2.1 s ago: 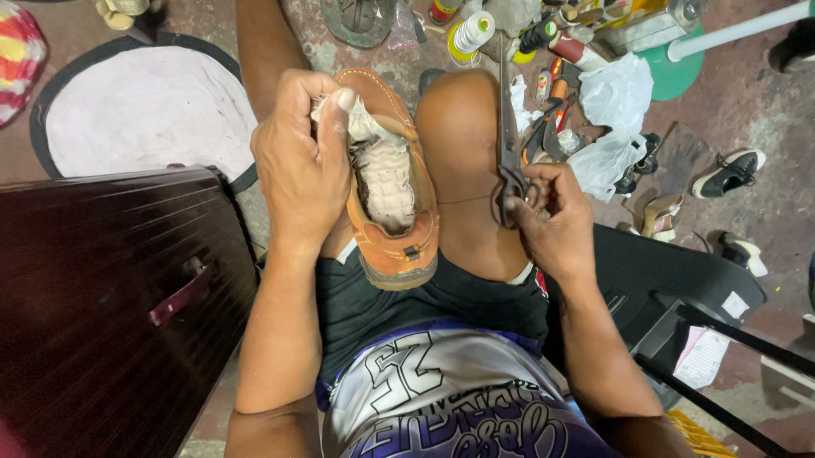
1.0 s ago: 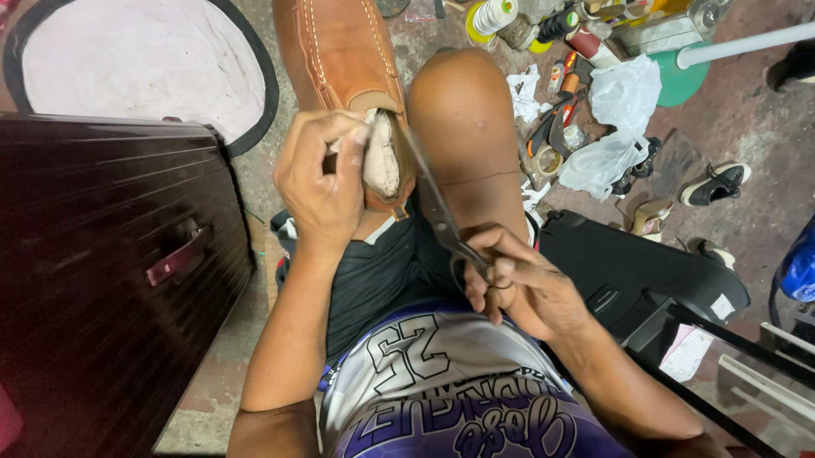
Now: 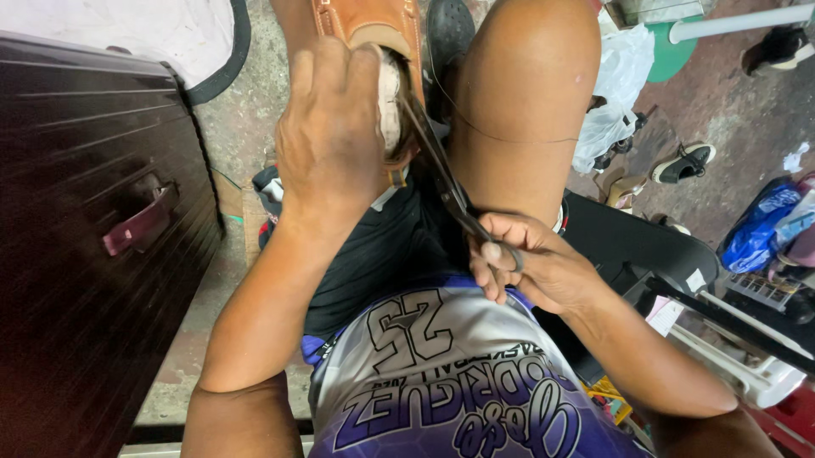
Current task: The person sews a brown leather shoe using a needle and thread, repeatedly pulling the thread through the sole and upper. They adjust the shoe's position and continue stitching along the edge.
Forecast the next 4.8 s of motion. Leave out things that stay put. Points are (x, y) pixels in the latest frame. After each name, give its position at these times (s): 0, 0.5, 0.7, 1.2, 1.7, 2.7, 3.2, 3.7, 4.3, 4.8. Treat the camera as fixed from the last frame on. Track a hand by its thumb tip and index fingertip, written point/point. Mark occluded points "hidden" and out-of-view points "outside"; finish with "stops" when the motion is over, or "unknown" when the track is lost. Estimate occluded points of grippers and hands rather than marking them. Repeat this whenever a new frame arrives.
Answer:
brown leather shoe: (379, 45) (392, 79) (395, 75) (385, 91) (381, 113) (386, 110) (374, 117) (373, 106) (346, 113) (326, 118)
large metal scissors: (448, 184) (434, 155) (419, 133) (416, 129) (416, 132) (415, 120) (411, 165) (449, 46) (420, 16) (421, 10)
left hand: (362, 84)/(371, 58) (360, 83)/(357, 82) (370, 81)/(368, 73) (344, 90)/(342, 80) (349, 89)/(353, 60) (360, 84)/(360, 64) (352, 70)/(343, 58) (342, 139)/(336, 125) (312, 189)/(284, 223) (309, 184)/(313, 159)
right hand: (487, 245)/(484, 254) (475, 194)/(460, 221) (443, 167)/(433, 200) (428, 158)/(440, 181) (425, 156)/(443, 182) (417, 132)/(426, 160) (454, 186)/(437, 223) (462, 30)/(437, 17) (399, 56)/(381, 35) (381, 75)/(378, 46)

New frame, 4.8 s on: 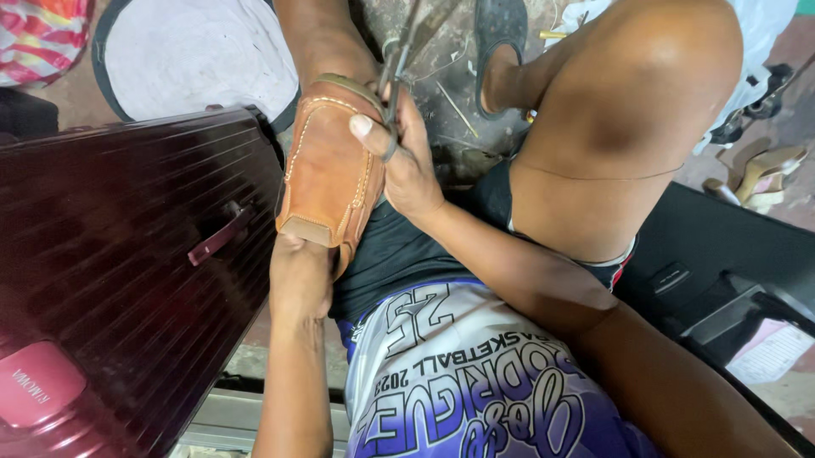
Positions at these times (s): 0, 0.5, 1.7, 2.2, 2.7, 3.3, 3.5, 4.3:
brown leather shoe: (331, 165) (347, 188) (372, 164) (384, 148) (402, 148) (405, 160) (411, 154) (397, 148)
large metal scissors: (400, 61) (420, 69) (433, 57) (435, 68) (449, 63) (461, 73) (469, 69) (461, 67)
left hand: (326, 219)/(331, 196) (332, 210)/(332, 183) (364, 217)/(362, 208) (378, 201)/(378, 189) (420, 240)/(417, 234) (458, 271)/(465, 249) (446, 259)/(453, 238) (372, 220)/(344, 199)
right hand: (366, 128)/(369, 97) (362, 148)/(377, 101) (392, 107)/(394, 84) (402, 94)/(405, 74) (426, 87)/(433, 78) (438, 83)/(406, 88) (446, 80)/(423, 73) (434, 71)/(425, 49)

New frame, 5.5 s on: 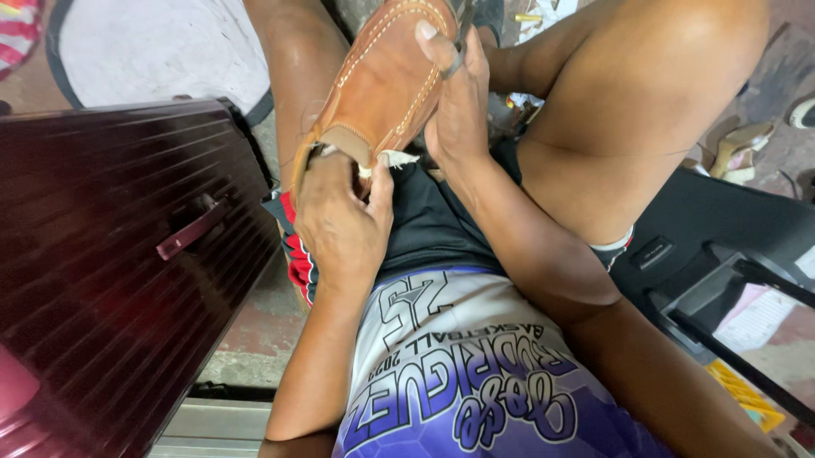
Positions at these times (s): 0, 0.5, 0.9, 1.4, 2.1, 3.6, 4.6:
brown leather shoe: (376, 95) (344, 88) (378, 71) (355, 95) (375, 90) (505, 119) (476, 73)
large metal scissors: (461, 32) (518, 60) (547, 74) (573, 87) (585, 79) hidden hidden
left hand: (383, 163)/(356, 163) (318, 149)/(325, 131) (345, 128)/(353, 112) (328, 117)/(345, 104) (368, 135)/(372, 126) (382, 206)/(376, 174) (395, 216)/(400, 212)
right hand: (434, 42)/(433, 11) (766, 47)/(659, 24) outside/(804, 52) (557, 91)/(555, 105) (594, 58)/(596, 65) (552, 143)/(602, 34) (512, 138)/(588, 50)

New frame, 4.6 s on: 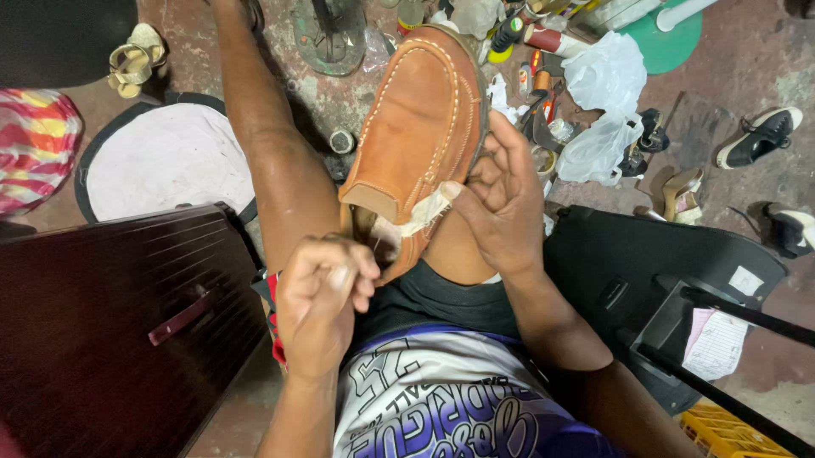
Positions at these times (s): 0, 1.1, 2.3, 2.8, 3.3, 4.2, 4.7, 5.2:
brown leather shoe: (410, 146) (372, 220) (411, 236) (411, 243) (416, 242) (415, 249) (409, 245) (408, 254)
left hand: (344, 263)/(350, 260) (386, 254)/(378, 210) (444, 258)/(426, 202) (437, 263)/(421, 211) (434, 256)/(417, 208) (430, 260)/(418, 220) (433, 265)/(423, 227) (432, 267)/(418, 234)
right hand: (449, 191)/(494, 118) (420, 253)/(436, 186) (448, 158)/(409, 170) (455, 165)/(411, 172) (465, 155)/(422, 168) (474, 166)/(424, 180) (459, 157)/(419, 172) (429, 177)/(404, 186)

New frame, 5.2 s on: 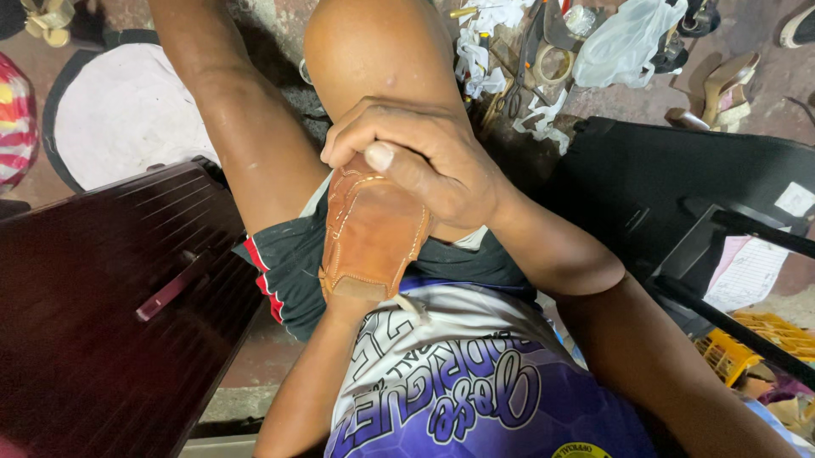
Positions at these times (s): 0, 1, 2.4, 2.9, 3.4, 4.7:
brown leather shoe: (372, 229) (350, 266) (350, 222) (337, 210) (346, 214) (352, 198)
left hand: (410, 228)/(391, 194) (390, 262)/(381, 230) (387, 257)/(378, 231) (366, 243)/(367, 215) (373, 254)/(364, 220) (365, 217)/(366, 185)
right hand: (368, 152)/(343, 163) (313, 242)/(304, 208) (356, 212)/(363, 158) (347, 200)/(359, 156) (359, 197)/(370, 153) (367, 184)/(390, 143)

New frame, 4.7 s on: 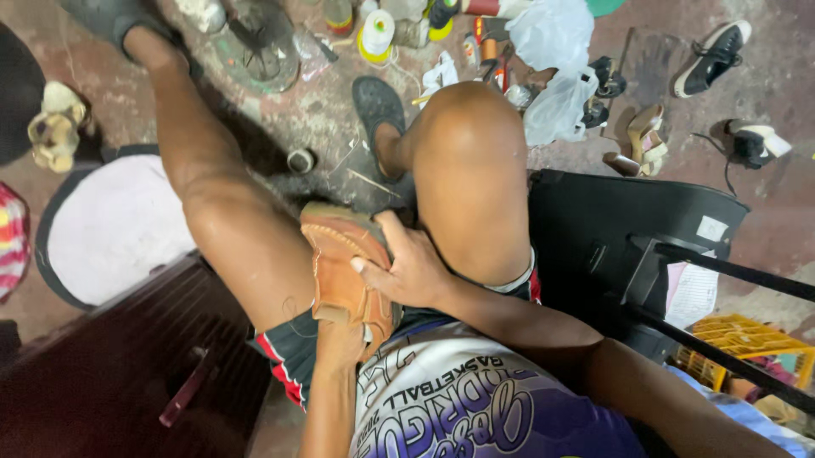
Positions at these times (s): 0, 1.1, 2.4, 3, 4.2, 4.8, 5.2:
brown leather shoe: (346, 274) (352, 278) (352, 279) (351, 284) (353, 278) (360, 276) (368, 282)
left hand: (360, 287)/(356, 258) (381, 282)/(343, 260) (385, 286)/(347, 262) (381, 291)/(357, 270) (382, 303)/(374, 280) (408, 274)/(407, 250) (405, 298)/(408, 266)
right hand: (358, 261)/(373, 222) (352, 259)/(362, 219) (355, 257)/(372, 216) (352, 263)/(368, 230) (357, 256)/(372, 230) (389, 259)/(378, 220) (394, 278)/(391, 251)

